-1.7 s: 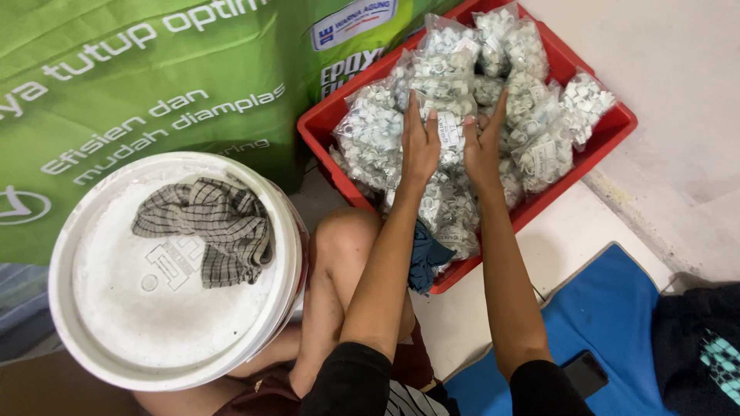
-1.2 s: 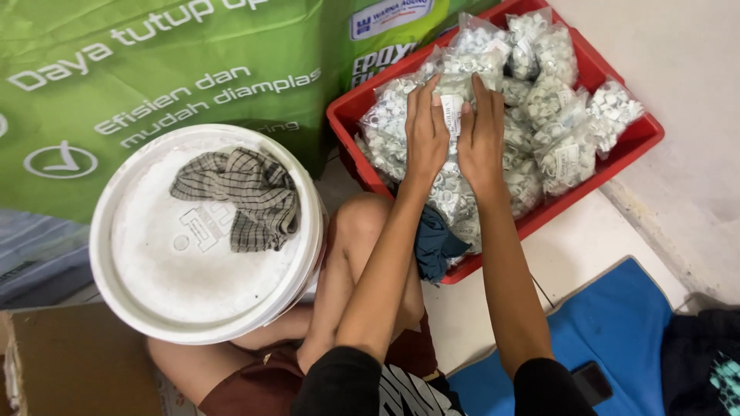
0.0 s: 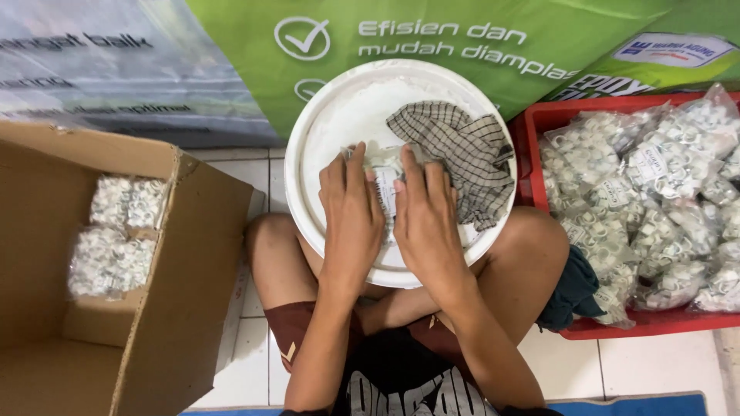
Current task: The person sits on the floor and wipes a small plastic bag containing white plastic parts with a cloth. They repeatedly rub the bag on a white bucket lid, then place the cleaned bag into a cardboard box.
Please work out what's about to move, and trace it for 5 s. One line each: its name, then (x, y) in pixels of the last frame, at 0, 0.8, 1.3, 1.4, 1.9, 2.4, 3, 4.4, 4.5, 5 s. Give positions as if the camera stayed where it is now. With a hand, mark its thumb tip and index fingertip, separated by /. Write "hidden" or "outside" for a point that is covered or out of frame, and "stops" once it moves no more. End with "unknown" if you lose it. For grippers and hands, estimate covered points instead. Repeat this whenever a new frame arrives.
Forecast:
gray checkered cloth: (462, 154) (448, 150) (452, 162) (450, 158) (462, 154) (473, 162) (470, 169) (477, 161) stops
left hand: (366, 175)/(362, 144) (416, 254)/(382, 151) (409, 239)/(383, 149) (410, 235)/(387, 147) (421, 236)/(384, 151) (416, 218)/(385, 147) (419, 225)/(400, 150) (404, 222)/(364, 151) stops
right hand: (400, 183)/(406, 149) (422, 136)/(420, 110) (393, 197)/(390, 147) (393, 198)/(393, 148) (417, 161)/(414, 126) (431, 136)/(427, 133) (429, 160)/(416, 137) (433, 177)/(409, 172) (439, 169)/(413, 160) (438, 182)/(413, 175)

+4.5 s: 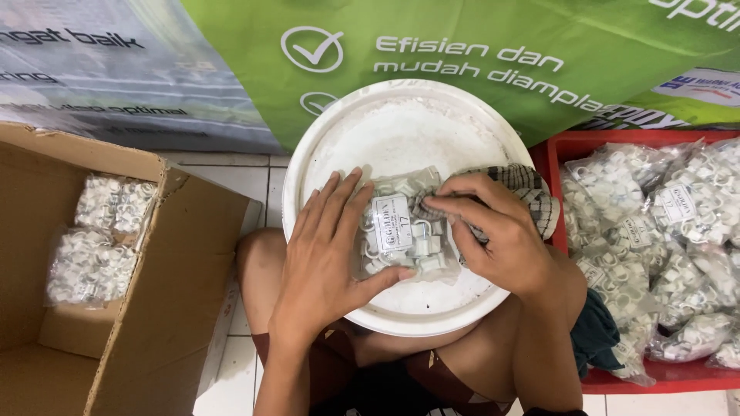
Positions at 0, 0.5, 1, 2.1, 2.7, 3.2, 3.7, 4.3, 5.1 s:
gray checkered cloth: (499, 201) (499, 203) (499, 202) (505, 204) (495, 209) (488, 220) (481, 232) (482, 231) (496, 215)
left hand: (412, 269)/(372, 185) (414, 275)/(374, 184) (414, 275)/(376, 184) (415, 274)/(377, 182) (407, 261)/(374, 182) (376, 226)/(373, 184) stops
right hand: (455, 209)/(427, 199) (452, 223)/(425, 216) (456, 228)/(423, 229) (466, 228)/(432, 224) (466, 249)/(433, 270) (432, 264)/(403, 278) (411, 285)/(380, 290) (414, 286)/(391, 293) (452, 236)/(422, 233)

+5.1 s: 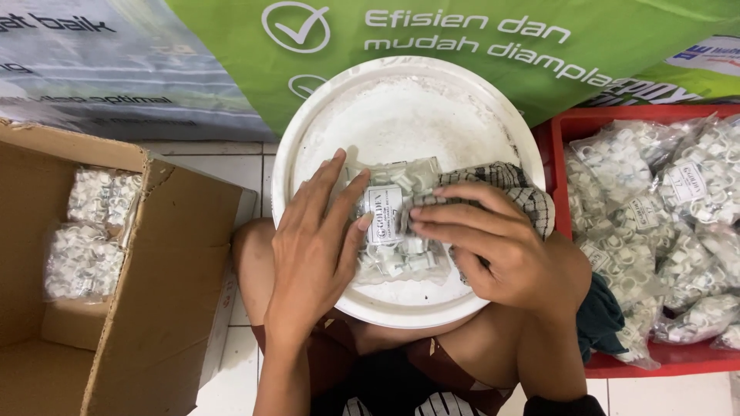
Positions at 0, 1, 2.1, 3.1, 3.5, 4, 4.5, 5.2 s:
clear labeled bag of white plastic clips: (395, 218) (395, 220) (390, 221) (392, 221) (389, 222) (384, 223) stops
gray checkered cloth: (495, 203) (481, 203) (475, 209) (476, 200) (469, 197) (454, 203) (449, 203) (449, 197)
left hand: (364, 214)/(366, 173) (361, 215)/(368, 174) (331, 231)/(363, 172) (335, 227)/(364, 172) (337, 216)/(346, 170) (339, 213)/(340, 168) (341, 214)/(336, 165) (341, 215)/(330, 163)
right hand: (448, 226)/(416, 225) (433, 244)/(419, 191) (403, 286)/(379, 239) (427, 249)/(411, 193) (412, 233)/(394, 185) (391, 220)/(373, 187) (384, 219)/(366, 190) (371, 219)/(354, 189)

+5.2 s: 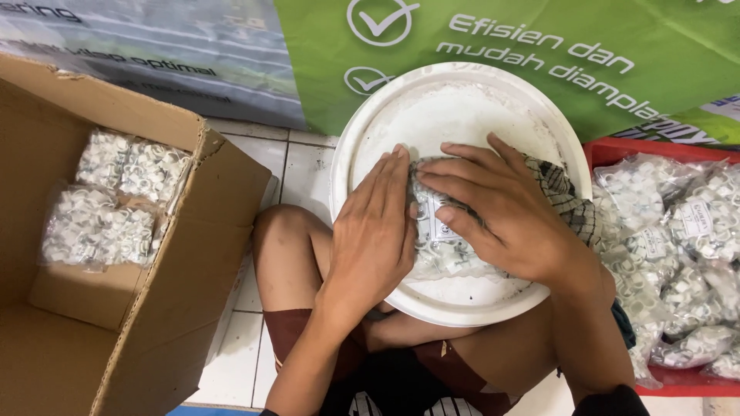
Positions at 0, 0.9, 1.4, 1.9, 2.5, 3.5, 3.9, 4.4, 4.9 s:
clear labeled bag of white plastic clips: (446, 220) (444, 220) (448, 222) (452, 224) (456, 234) stops
gray checkered cloth: (524, 200) (526, 194) (528, 193) (535, 193) (530, 209) (536, 199) (539, 198) (539, 199) (540, 206)
left hand: (405, 206)/(405, 153) (395, 218)/(403, 154) (393, 220)/(406, 154) (388, 224)/(409, 153) (429, 205)/(437, 170) (428, 203)/(432, 169) (421, 203)/(429, 169) (416, 205)/(430, 169) (427, 202)/(431, 171)
right hand: (441, 213)/(421, 182) (431, 224)/(411, 189) (468, 228)/(440, 188) (460, 220)/(451, 167) (494, 180)/(487, 173) (480, 212)/(453, 194) (475, 218)/(453, 199) (467, 233)/(449, 217) (482, 265)/(455, 257)

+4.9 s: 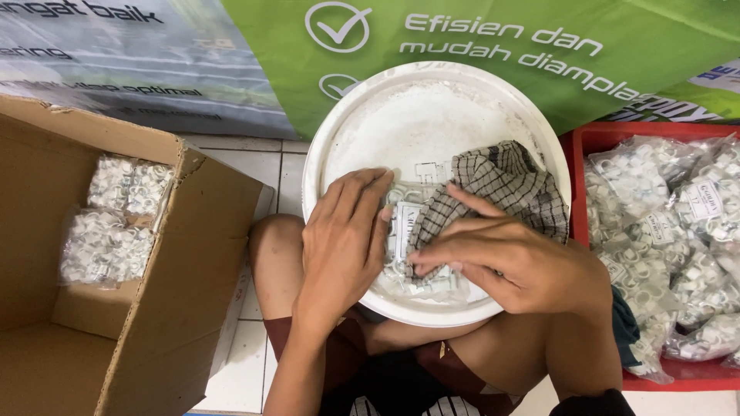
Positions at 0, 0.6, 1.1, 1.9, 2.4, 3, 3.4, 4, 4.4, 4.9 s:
left hand: (386, 205)/(392, 174) (387, 206)/(394, 174) (387, 206)/(395, 174) (386, 205)/(394, 174) (386, 204)/(394, 174) (387, 205)/(395, 172) (388, 205)/(395, 173) (428, 303)/(388, 179) (425, 294)/(381, 181) (426, 289)/(381, 180)
right hand: (448, 264)/(413, 259) (454, 279)/(417, 262) (459, 292)/(416, 281) (483, 261)/(445, 232) (508, 191)/(506, 135) (462, 250)/(439, 210) (464, 256)/(443, 213) (436, 233)/(412, 193) (408, 255)/(393, 208) (410, 277)/(392, 234)

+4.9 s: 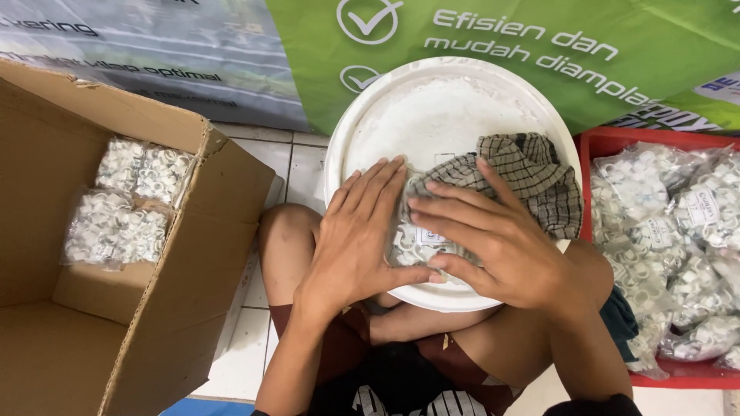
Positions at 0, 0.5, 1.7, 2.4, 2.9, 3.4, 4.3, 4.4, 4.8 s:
gray checkered cloth: (515, 187) (517, 184) (516, 206) (509, 212) (507, 214) (528, 224) (541, 219) stops
right hand: (429, 260)/(413, 219) (482, 216)/(468, 205) (445, 238)/(420, 228) (428, 259)/(405, 261) (414, 277)/(404, 267) (468, 281)/(444, 280) (507, 261)/(474, 270) (508, 252)/(478, 257) (510, 250)/(482, 252)

